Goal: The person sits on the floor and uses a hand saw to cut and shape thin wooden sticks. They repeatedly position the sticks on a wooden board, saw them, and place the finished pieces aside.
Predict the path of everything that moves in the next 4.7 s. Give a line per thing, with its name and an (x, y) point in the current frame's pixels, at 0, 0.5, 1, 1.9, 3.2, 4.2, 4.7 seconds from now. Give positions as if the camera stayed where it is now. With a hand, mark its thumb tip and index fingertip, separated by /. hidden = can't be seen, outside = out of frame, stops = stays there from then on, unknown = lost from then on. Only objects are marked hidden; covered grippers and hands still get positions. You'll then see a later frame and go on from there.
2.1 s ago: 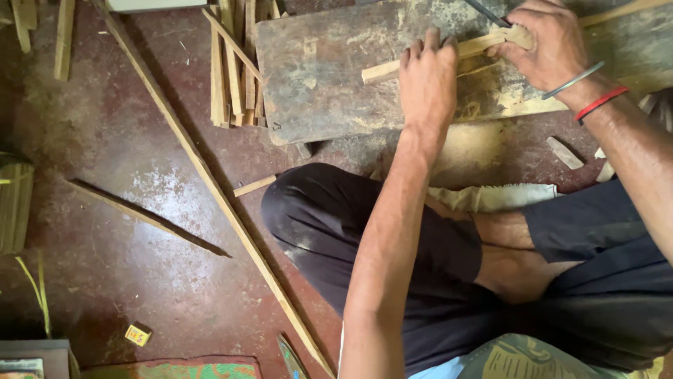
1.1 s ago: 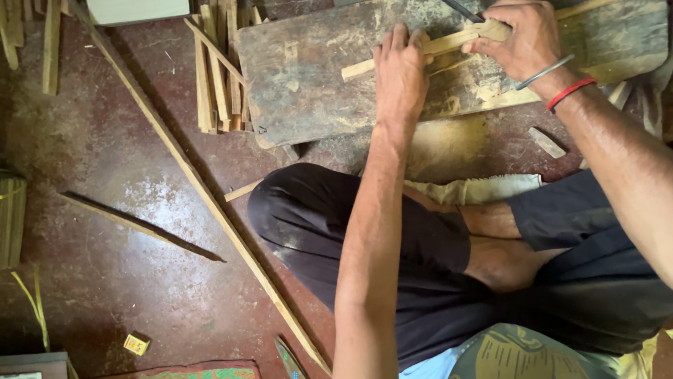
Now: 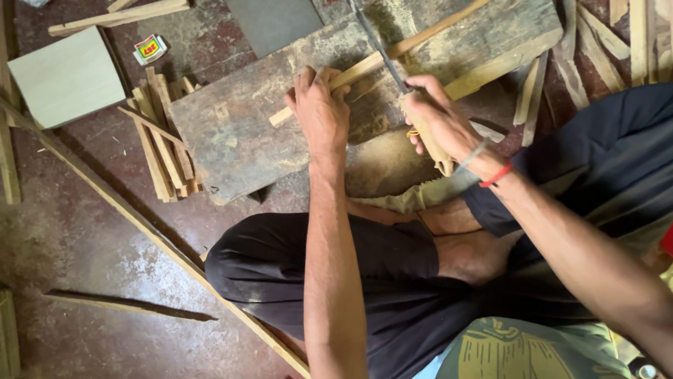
hand saw with wooden handle: (400, 84) (401, 82) (393, 71) (402, 96) (408, 110) (402, 128) (391, 90)
short pale wooden stick: (336, 83) (335, 82) (345, 78) (346, 77) (340, 95) (276, 109) (276, 109)
long thin brown wooden stick: (412, 42) (412, 42) (412, 42) (412, 42) (412, 42) (442, 83) (429, 72)
left hand: (342, 87)/(336, 71) (343, 87)/(336, 74) (342, 89)/(340, 77) (340, 90)/(339, 75) (328, 103)/(326, 91) (369, 114)/(365, 99) (370, 122)/(355, 104)
right hand: (414, 102)/(410, 88) (426, 111)/(420, 102) (414, 109)/(414, 108) (416, 114)/(411, 113) (432, 152)/(427, 161) (423, 154)/(423, 155) (416, 128)/(415, 134)

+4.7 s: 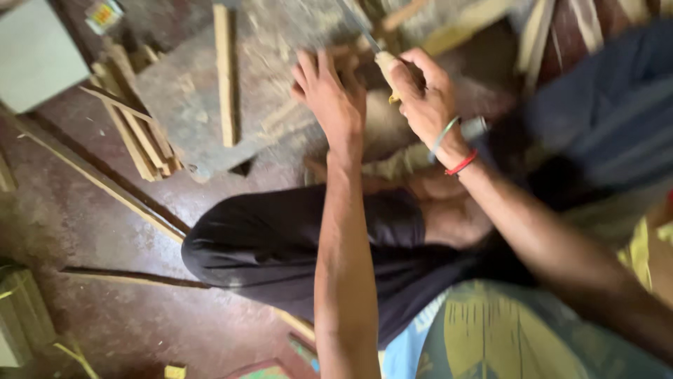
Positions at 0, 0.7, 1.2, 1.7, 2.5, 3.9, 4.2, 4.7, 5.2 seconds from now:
hand saw with wooden handle: (371, 40) (391, 77) (380, 48) (383, 61) (371, 74) (391, 56) (388, 57) (405, 103) (385, 83)
long thin brown wooden stick: (391, 21) (404, 22) (381, 14) hidden hidden (415, 41) (416, 52) (425, 31) (399, 41)
left hand: (356, 78)/(337, 58) (364, 83)/(340, 56) (364, 88)/(330, 58) (365, 94)/(337, 62) (338, 74)/(306, 44) (359, 85)/(338, 51) (354, 90)/(347, 62) (364, 74)/(345, 43) (358, 90)/(349, 74)
right hand: (400, 84)/(401, 91) (409, 98)/(406, 106) (403, 92)/(404, 102) (405, 95)/(406, 108) (412, 127)/(415, 130) (405, 95)/(401, 100) (408, 100)/(407, 111) (413, 139)/(410, 134) (401, 110)/(401, 116)

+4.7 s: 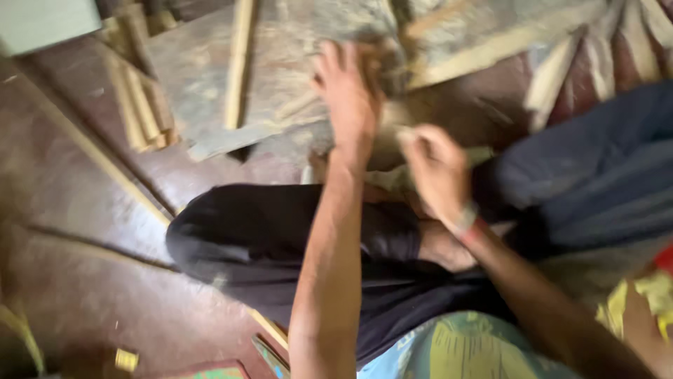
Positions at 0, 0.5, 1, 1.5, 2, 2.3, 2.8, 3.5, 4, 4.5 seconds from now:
hand saw with wooden handle: (401, 100) (382, 80) (377, 62) (389, 57) (377, 54) (382, 54) (387, 53) (375, 90) (381, 84) (381, 50)
long thin brown wooden stick: (423, 27) (398, 39) (405, 53) (433, 62) (404, 51) (420, 58) (413, 45) (380, 36) (389, 36) (409, 42)
left hand: (360, 72)/(343, 41) (354, 87)/(346, 70) (363, 111)/(342, 66) (354, 89)/(353, 62) (345, 92)/(334, 56) (359, 94)/(352, 61) (350, 89)/(340, 46) (353, 86)/(332, 48) (359, 86)/(344, 48) (362, 89)/(355, 60)
right hand: (408, 136)/(404, 132) (397, 107)/(396, 113) (403, 98)/(408, 114) (398, 97)/(398, 103) (390, 91)/(388, 92) (397, 96)/(401, 108) (400, 98)/(404, 110) (396, 103)/(404, 117) (399, 104)/(401, 114) (400, 91)/(405, 104)

